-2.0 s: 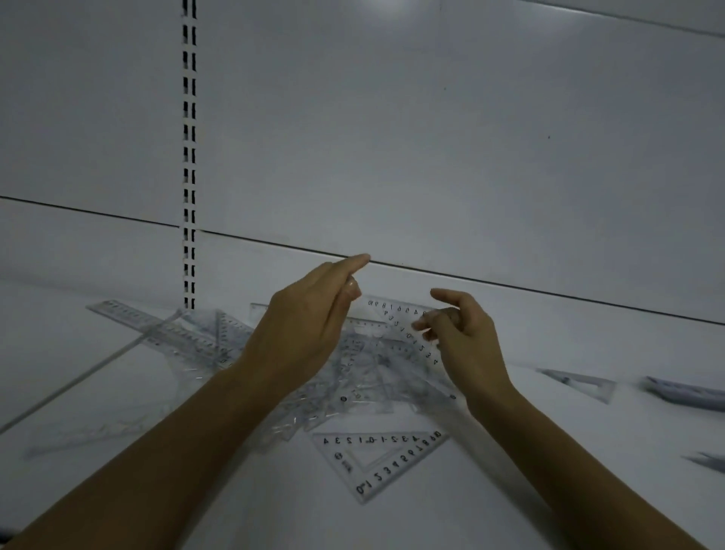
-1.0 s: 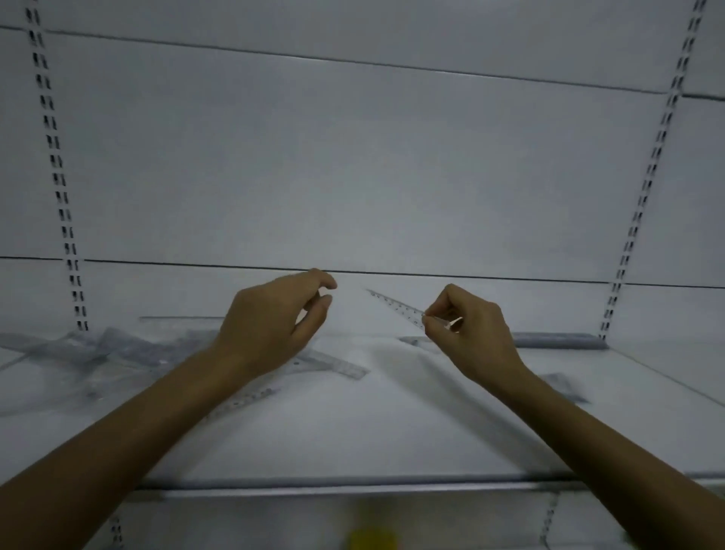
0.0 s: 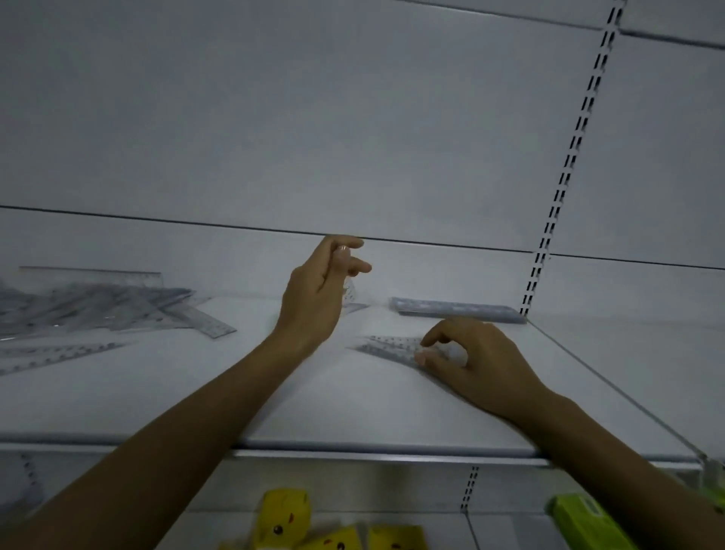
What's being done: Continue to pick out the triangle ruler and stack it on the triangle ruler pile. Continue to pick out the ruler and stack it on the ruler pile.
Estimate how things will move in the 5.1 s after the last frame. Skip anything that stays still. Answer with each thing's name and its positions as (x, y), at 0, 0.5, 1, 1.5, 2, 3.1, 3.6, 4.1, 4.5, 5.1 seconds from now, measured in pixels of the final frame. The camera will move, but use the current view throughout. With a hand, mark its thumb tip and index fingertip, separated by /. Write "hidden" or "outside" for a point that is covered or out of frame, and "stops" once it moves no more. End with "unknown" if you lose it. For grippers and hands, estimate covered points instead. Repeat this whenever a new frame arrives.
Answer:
long clear triangle ruler with black numbers: (406, 350) (383, 341) (383, 341) (383, 341) (418, 349) (416, 357) stops
small clear triangle ruler with black numbers: (347, 289) (337, 280) (318, 271) (325, 307) hidden hidden hidden (335, 308) stops
clear triangle ruler with faint markings: hidden hidden hidden hidden hidden hidden hidden hidden (87, 302) (42, 272)
left hand: (342, 240)/(362, 243) (299, 246)/(319, 240) (285, 258)/(264, 245) (309, 308)/(312, 295) (396, 353)/(395, 309) (394, 349)/(391, 330) (253, 297)/(263, 261) outside/(74, 289) (72, 317)/(101, 299) (25, 260)/(59, 270)
right hand: (419, 351)/(419, 346) (368, 311)/(370, 274) (342, 270)/(333, 268) (324, 319)/(342, 326) (378, 326)/(379, 333) (394, 327)/(403, 331) (290, 297)/(298, 267) (84, 319)/(131, 277) (104, 301)/(134, 283) (175, 273)/(192, 294)

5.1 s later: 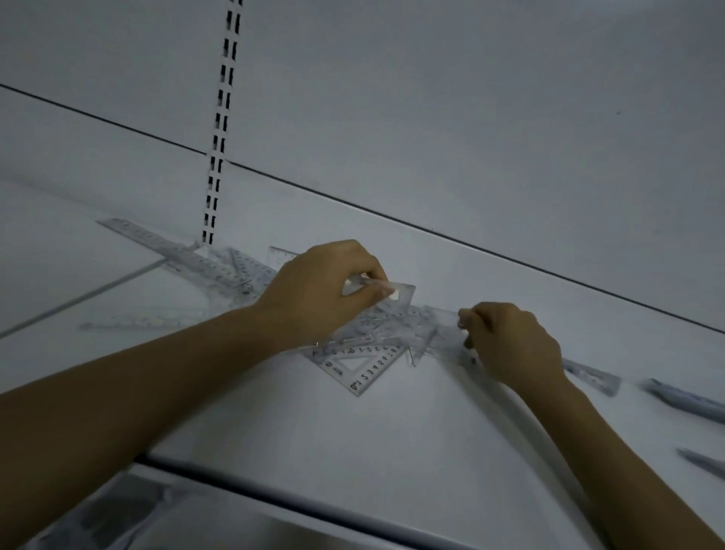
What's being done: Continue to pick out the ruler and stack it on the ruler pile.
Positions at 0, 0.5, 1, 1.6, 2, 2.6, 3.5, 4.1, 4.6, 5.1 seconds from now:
clear triangle ruler with faint markings: (387, 293) (382, 268) (445, 239) (631, 301) (588, 306) (607, 333) (627, 328) (627, 321) (631, 320) (628, 313)
clear triangle ruler with small ring mark: (453, 335) (454, 320) (485, 281) outside (616, 365) (597, 373) (592, 374) (574, 368) (588, 362) (637, 381)
left hand: (394, 282)/(387, 287) (372, 255)/(372, 263) (426, 246)/(420, 256) (617, 311)/(617, 327) (575, 305)/(569, 316) (602, 326)/(579, 344) (618, 326)/(593, 341) (619, 319)/(596, 335) (623, 316)/(601, 334) (617, 315)/(597, 332)
right hand: (465, 306)/(468, 331) (471, 301)/(459, 320) (512, 278)/(497, 265) outside (632, 343)/(633, 352) (620, 377)/(607, 368) (604, 389)/(603, 384) (582, 381)/(586, 382) (591, 367)/(610, 370) (636, 382)/(638, 381)

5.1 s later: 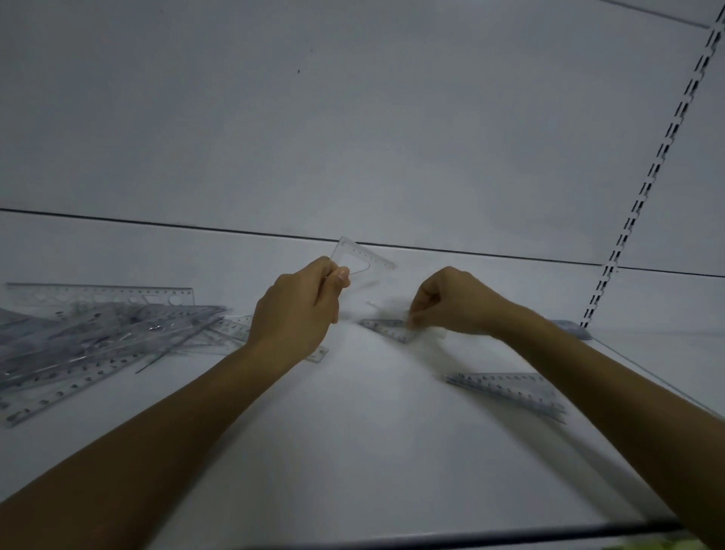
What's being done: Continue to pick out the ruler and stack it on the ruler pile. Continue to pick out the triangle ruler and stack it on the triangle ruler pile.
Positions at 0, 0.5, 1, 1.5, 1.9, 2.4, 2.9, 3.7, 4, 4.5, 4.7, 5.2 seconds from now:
clear triangle ruler with faint markings: (358, 259) (423, 299) (413, 305) (414, 304) (451, 267) (454, 293) (518, 371) (490, 382) (479, 382) (499, 386) stops
clear triangle ruler with small ring mark: (406, 320) (526, 381) (525, 387) (514, 377) (485, 390) (485, 390) hidden hidden hidden hidden hidden hidden
left hand: (340, 263)/(343, 284) (415, 305)/(406, 328) (404, 312)/(403, 333) (410, 302)/(397, 343) (394, 308)/(412, 271) (408, 357)/(421, 307) (434, 369)/(430, 334) (426, 360)/(425, 336) (426, 360)/(426, 333) (392, 333)/(388, 320) (291, 336)/(299, 295) (126, 373)/(160, 309)
right hand: (404, 321)/(411, 320) (525, 385)/(534, 384) (517, 394)/(523, 389) (497, 344)/(510, 342) (477, 275)/(435, 312) (464, 308)/(449, 299) (552, 400)/(546, 376) (504, 399)/(490, 352) (494, 397)/(488, 370) (381, 348)/(382, 304) (280, 365)/(284, 298) (130, 347)/(145, 294)

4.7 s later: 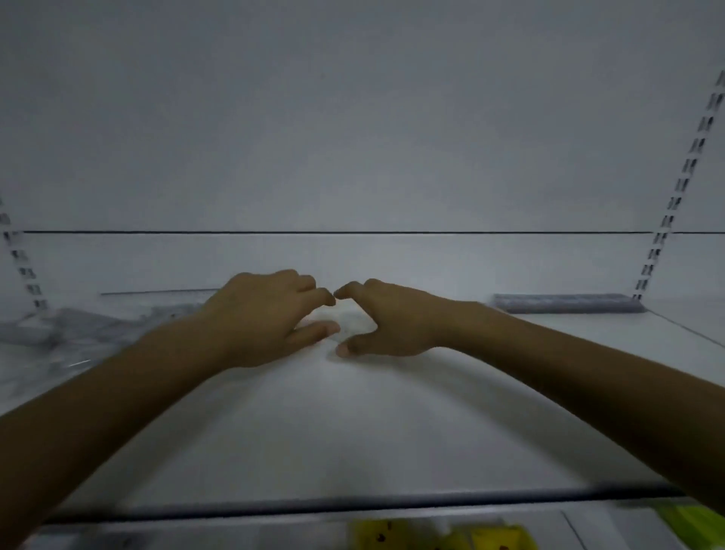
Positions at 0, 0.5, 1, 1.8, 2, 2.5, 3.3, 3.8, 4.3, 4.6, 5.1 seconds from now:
clear straight stencil ruler: hidden hidden hidden (245, 309) (247, 311) (245, 272) (412, 268) (553, 235) (535, 302) (543, 304) (543, 304)
clear plastic triangle ruler: hidden hidden hidden hidden hidden hidden hidden hidden (490, 296) (509, 299) (550, 329)
left hand: (343, 323)/(346, 287) (207, 362)/(225, 308) (210, 329)/(228, 290) (207, 321)/(226, 308) (196, 318)/(236, 313) (175, 273)/(199, 237) (369, 275)/(382, 261) (566, 265)/(524, 260) (504, 290)/(495, 291) (538, 292)/(517, 271) (561, 350)/(547, 303)
right hand: (334, 350)/(331, 291) (206, 342)/(212, 296) (213, 318)/(231, 319) (266, 298)/(271, 291) (277, 290)/(268, 293) (286, 289)/(300, 286) (471, 270)/(459, 258) (604, 246)/(601, 248) (569, 292)/(562, 300) (584, 271)/(562, 263) (573, 345)/(564, 315)

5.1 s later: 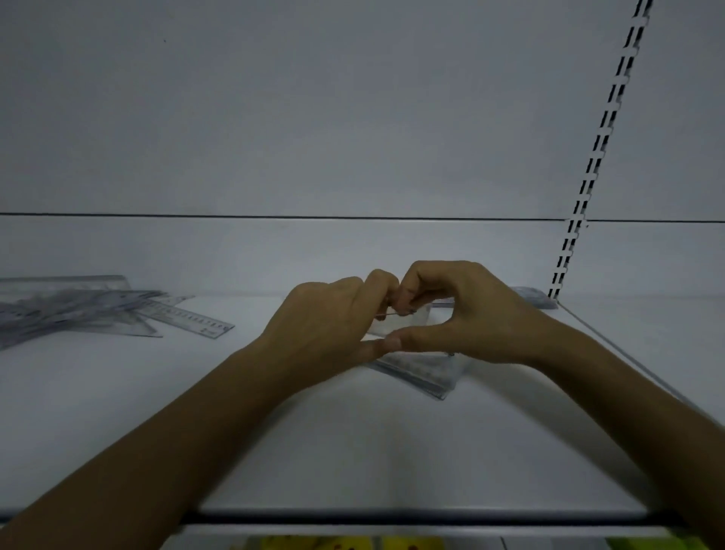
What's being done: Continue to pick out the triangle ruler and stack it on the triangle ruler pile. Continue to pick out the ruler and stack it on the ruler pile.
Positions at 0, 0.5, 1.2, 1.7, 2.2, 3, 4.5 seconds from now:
clear plastic triangle ruler: (397, 323) (403, 360) (413, 361) stops
small triangle ruler with bold numbers: hidden hidden hidden hidden hidden (14, 246) (10, 231)
left hand: (404, 347)/(390, 294) (386, 367)/(378, 335) (331, 316)/(336, 280) (50, 306)/(83, 289) (65, 338)/(93, 293) (18, 235)/(48, 246) (30, 253)/(38, 213)
right hand: (383, 341)/(392, 308) (412, 371)/(415, 338) (362, 286)/(373, 262) (51, 337)/(97, 284) (42, 317)/(100, 296) (78, 233)/(73, 254) (47, 233)/(55, 215)

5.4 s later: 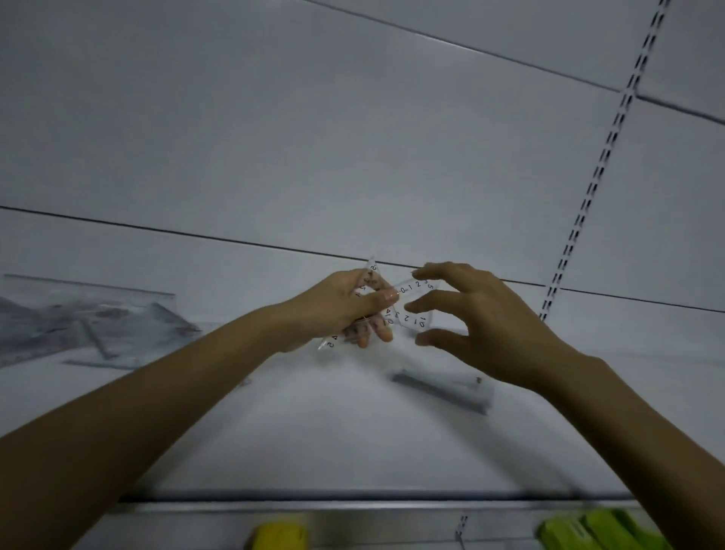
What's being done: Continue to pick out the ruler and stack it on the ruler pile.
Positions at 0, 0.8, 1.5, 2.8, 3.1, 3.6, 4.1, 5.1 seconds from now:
small triangle ruler with bold numbers: (410, 304) (343, 328) (359, 330) hidden hidden hidden hidden hidden
small triangle ruler with bold numbers: (353, 306) (304, 262) (350, 302) (355, 331) stops
clear straight ruler with cut-out shapes: hidden hidden hidden hidden hidden hidden outside (111, 193)
left hand: (401, 290)/(394, 301) (307, 262)/(313, 265) (329, 277)/(320, 261) (174, 316)/(167, 294) (52, 363)/(97, 311) (72, 313)/(119, 310) outside (45, 253)/(93, 254)
right hand: (415, 344)/(407, 310) (343, 322)/(372, 331) (387, 300)/(395, 309) (175, 388)/(217, 328) (146, 344)/(184, 326) (175, 323)/(174, 317) (38, 292)/(83, 249) (142, 231)/(162, 251)

